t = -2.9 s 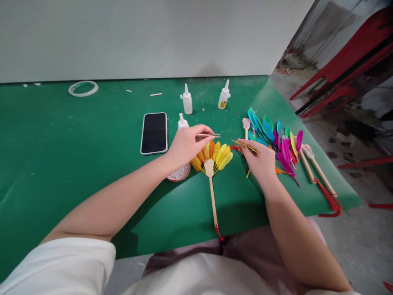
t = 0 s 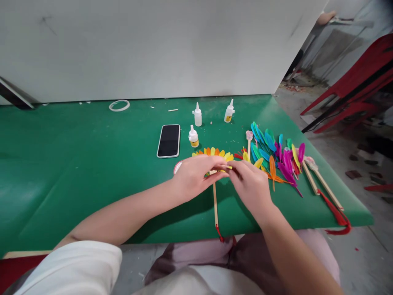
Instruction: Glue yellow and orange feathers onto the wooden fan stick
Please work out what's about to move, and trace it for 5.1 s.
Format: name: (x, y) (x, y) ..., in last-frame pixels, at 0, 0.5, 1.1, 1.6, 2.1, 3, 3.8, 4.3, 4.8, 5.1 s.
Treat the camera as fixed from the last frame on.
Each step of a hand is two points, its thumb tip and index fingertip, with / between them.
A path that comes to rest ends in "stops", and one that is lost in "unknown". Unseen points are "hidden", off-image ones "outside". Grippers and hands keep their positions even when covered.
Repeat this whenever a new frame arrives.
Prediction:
pink tweezers: (221, 167) (252, 165) (250, 168) (245, 163) (238, 164) (233, 164) (230, 167) stops
white glue bottle with yellow label: (193, 138) (193, 138) (193, 138) (193, 138) (189, 136) (161, 166) (163, 171) (158, 167) (164, 164) (165, 161)
left hand: (227, 174)/(226, 164) (227, 173)/(226, 157) (228, 179)/(227, 169) (191, 145)/(176, 121) (192, 146)/(185, 123) (155, 148)/(167, 158) (171, 170)/(168, 166) (168, 177)/(165, 164) (181, 172)/(172, 158) (177, 163)/(174, 154)
right hand: (229, 167)/(225, 166) (244, 160)/(241, 158) (241, 165)/(242, 163) (236, 160)/(235, 157) (229, 162)/(227, 160) (224, 162)/(224, 161) (221, 164)/(220, 164) stops

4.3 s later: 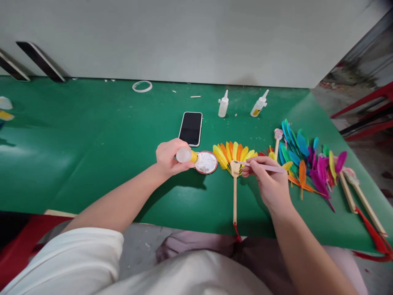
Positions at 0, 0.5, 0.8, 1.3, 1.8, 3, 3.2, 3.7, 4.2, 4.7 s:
pink tweezers: (261, 166) (261, 166) (261, 166) (261, 167) (261, 167) (233, 157) (229, 152) (229, 157) (226, 158) (223, 163)
white glue bottle with yellow label: (187, 156) (191, 153) (193, 150) (192, 137) (193, 151) (183, 153) (182, 152) (181, 145) (183, 140) (185, 139)
left hand: (195, 167)/(190, 152) (207, 164)/(198, 148) (202, 154)/(202, 143) (196, 146)/(205, 139) (205, 156)/(200, 143) (191, 137)/(189, 150) (192, 140)/(184, 152) (185, 132)/(186, 141) (168, 118)/(190, 138) (172, 118)/(191, 137)
right hand: (252, 162)/(249, 162) (251, 162)/(248, 162) (251, 163)/(248, 162) (250, 162)/(247, 163) (250, 163)/(247, 163) (223, 157)/(219, 153) (219, 150)/(213, 147) (219, 156)/(216, 150) (217, 159)/(216, 157) (215, 164)/(213, 162)

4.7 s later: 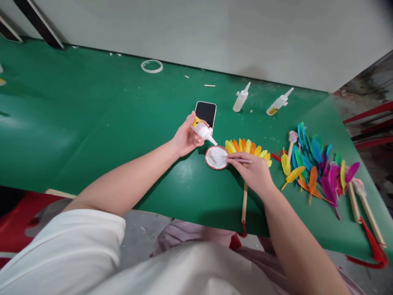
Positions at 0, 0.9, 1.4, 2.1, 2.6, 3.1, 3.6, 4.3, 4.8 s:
pink tweezers: (238, 160) (233, 162) (236, 159) (233, 161) (246, 155) (273, 161) (271, 167) stops
white glue bottle with yellow label: (203, 130) (203, 131) (202, 131) (202, 131) (203, 133) (230, 134) (232, 136) stops
left hand: (191, 106)/(207, 129) (192, 107)/(207, 127) (192, 107)/(206, 129) (193, 106)/(206, 129) (200, 107)/(205, 131) (237, 111)/(228, 130) (237, 109)/(234, 131) (234, 106)/(235, 133) (233, 106)/(236, 129)
right hand: (229, 160)/(227, 158) (226, 162)/(223, 160) (228, 160)/(226, 159) (226, 162)/(223, 160) (238, 155)/(237, 154) (266, 160)/(263, 159) (264, 163)/(259, 162) stops

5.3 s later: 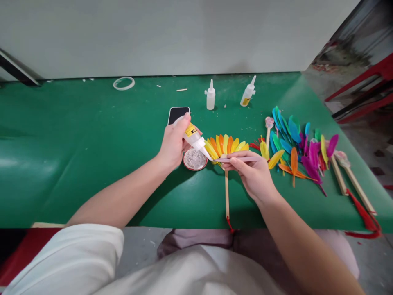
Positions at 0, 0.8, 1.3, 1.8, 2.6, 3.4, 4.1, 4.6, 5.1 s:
pink tweezers: (238, 160) (249, 152) (289, 125) (257, 141) (253, 143) stops
white glue bottle with yellow label: (195, 138) (199, 139) (194, 120) (188, 140) (191, 141) stops
left hand: (182, 108)/(200, 127) (197, 117)/(204, 134) (195, 125)/(193, 115) (191, 152)/(183, 130) (195, 152)/(190, 130) stops
right hand: (230, 159)/(229, 157) (245, 151)/(245, 149) (276, 123)/(276, 121) (246, 142)/(245, 144) (244, 144)/(241, 146) (243, 146)/(240, 146) (243, 146)/(240, 146) (243, 147)/(240, 145) (243, 147)/(242, 141)

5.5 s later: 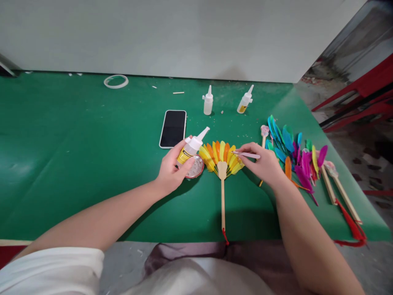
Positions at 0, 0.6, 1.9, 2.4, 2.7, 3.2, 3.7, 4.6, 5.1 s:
pink tweezers: (247, 154) (246, 155) (247, 154) (247, 154) (247, 155) (247, 151) (235, 151) (215, 151) (215, 152)
white glue bottle with yellow label: (191, 149) (191, 149) (200, 126) stops
yellow feather: hidden hidden hidden hidden hidden hidden hidden (261, 154) (275, 139)
left hand: (194, 160)/(189, 137) (194, 160)/(190, 138) (203, 136)/(200, 124) (207, 139)/(192, 98) (236, 156)/(239, 154) (245, 152)/(250, 144) (245, 153)/(245, 151) (222, 153)/(220, 151) (220, 153)/(220, 151)
right hand: (241, 156)/(239, 153) (241, 156)/(237, 154) (242, 156)/(239, 150) (241, 155)/(238, 151) (240, 156)/(238, 147) (245, 152)/(237, 141) (244, 150)/(246, 122) (264, 156)/(257, 151) (268, 152)/(267, 149)

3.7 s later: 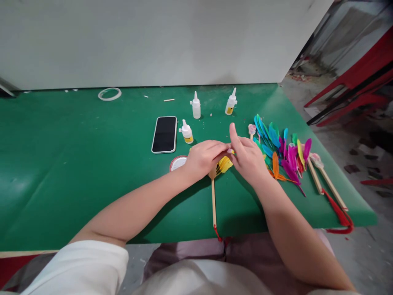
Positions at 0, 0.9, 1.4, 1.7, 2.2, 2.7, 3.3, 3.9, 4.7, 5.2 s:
pink tweezers: (221, 150) (203, 152) (203, 153) (204, 152) (204, 151) (204, 150) (205, 149) stops
yellow feather: hidden (248, 152) (257, 137) (268, 141) (262, 150) (245, 145) (241, 152) (238, 154) (237, 154) (235, 156)
left hand: (228, 152)/(230, 150) (209, 153)/(208, 152) (208, 153)/(208, 152) (209, 153)/(208, 151) stops
right hand: (229, 149)/(227, 123) (251, 153)/(244, 149) (252, 148)/(251, 146) (264, 142)/(264, 142) (251, 146)/(250, 142) (241, 146)/(235, 144) (232, 152)/(227, 150) (231, 154)/(225, 151) stops

